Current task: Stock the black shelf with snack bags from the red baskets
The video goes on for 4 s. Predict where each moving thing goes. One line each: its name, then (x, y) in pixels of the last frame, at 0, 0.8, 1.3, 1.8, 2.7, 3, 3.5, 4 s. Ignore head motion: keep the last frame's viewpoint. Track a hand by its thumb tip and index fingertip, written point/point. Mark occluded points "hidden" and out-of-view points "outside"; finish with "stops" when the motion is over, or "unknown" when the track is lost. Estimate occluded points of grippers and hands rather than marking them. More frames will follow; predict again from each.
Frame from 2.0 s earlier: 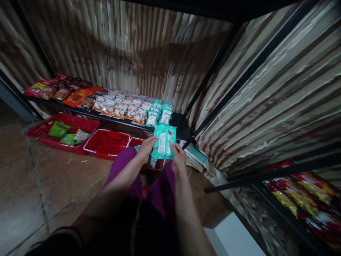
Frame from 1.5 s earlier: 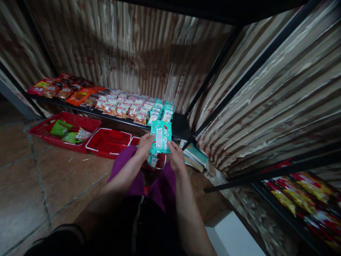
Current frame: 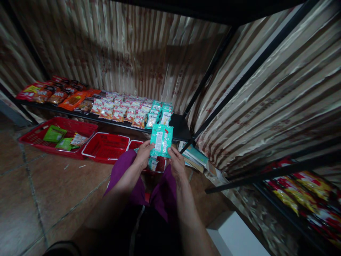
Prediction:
teal snack bag: (161, 141) (165, 141) (167, 141) (167, 139) (168, 144) (163, 147) (161, 149) (159, 151)
left hand: (157, 143)/(156, 142) (164, 147)/(161, 144) (167, 148)/(163, 145) (167, 149)/(164, 144) (158, 144)/(158, 141) (160, 138)/(158, 141) (158, 133)/(155, 136) (160, 133)/(156, 134)
right hand: (168, 148)/(167, 145) (173, 150)/(177, 142) (173, 151)/(171, 145) (168, 151)/(170, 143) (172, 151)/(172, 146) (170, 150)/(168, 148) (167, 152)/(165, 150) (166, 153)/(163, 151)

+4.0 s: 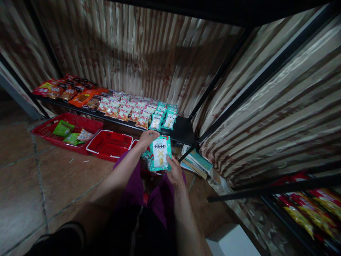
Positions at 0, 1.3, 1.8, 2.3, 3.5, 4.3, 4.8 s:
teal snack bag: (160, 153) (173, 156) (168, 147) (165, 147) (160, 147) (171, 136) (174, 124)
left hand: (162, 135)/(159, 136) (164, 165)/(162, 160) (162, 154)/(160, 152) (160, 144)/(157, 145) (155, 145)/(152, 147) (166, 139)/(162, 133) (170, 129)/(168, 122)
right hand: (167, 156)/(165, 153) (185, 146)/(184, 148) (170, 156)/(170, 153) (168, 157)/(168, 154) (169, 158)/(169, 155) (173, 141)/(173, 140) (176, 130)/(175, 129)

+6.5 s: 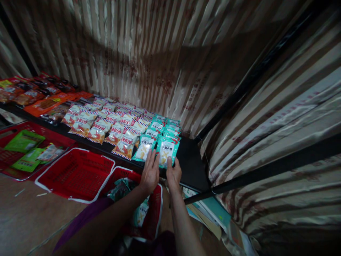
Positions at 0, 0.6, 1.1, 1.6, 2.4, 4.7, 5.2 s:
teal snack bag: (141, 213) (141, 213) (141, 213) (141, 213) (141, 213) hidden (142, 197)
left hand: (157, 166)/(160, 154) (151, 160)/(149, 147) (151, 153)/(151, 142) (152, 153)/(151, 142) (156, 156)/(151, 143) unknown

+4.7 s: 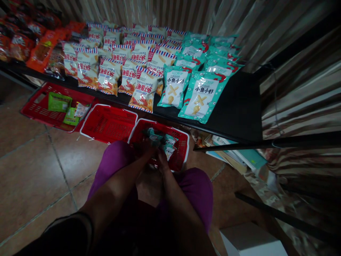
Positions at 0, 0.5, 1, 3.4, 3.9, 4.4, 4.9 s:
teal snack bag: hidden (169, 158) outside hidden hidden hidden hidden

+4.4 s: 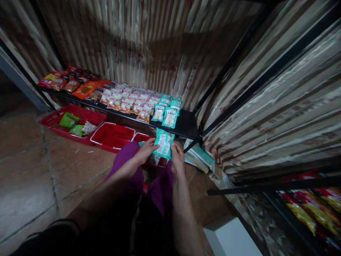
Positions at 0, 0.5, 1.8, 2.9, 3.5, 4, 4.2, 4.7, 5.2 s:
teal snack bag: (164, 144) (161, 139) (161, 138) (160, 135) (158, 140) (158, 141) (158, 141) (160, 140) (161, 140)
left hand: (161, 146)/(160, 140) (160, 142)/(158, 135) (155, 143)/(155, 136) (160, 136)/(159, 134) (157, 140)/(156, 136) (155, 128)/(153, 131) (154, 126)/(152, 130) (157, 129)/(156, 131) (161, 142)/(160, 140)
right hand: (172, 144)/(170, 143) (166, 146)/(168, 141) (163, 147)/(167, 141) (159, 151)/(157, 141) (166, 145)/(165, 143) (163, 147)/(164, 143) (163, 147)/(164, 143) (165, 147)/(166, 144) (168, 145)/(167, 143)

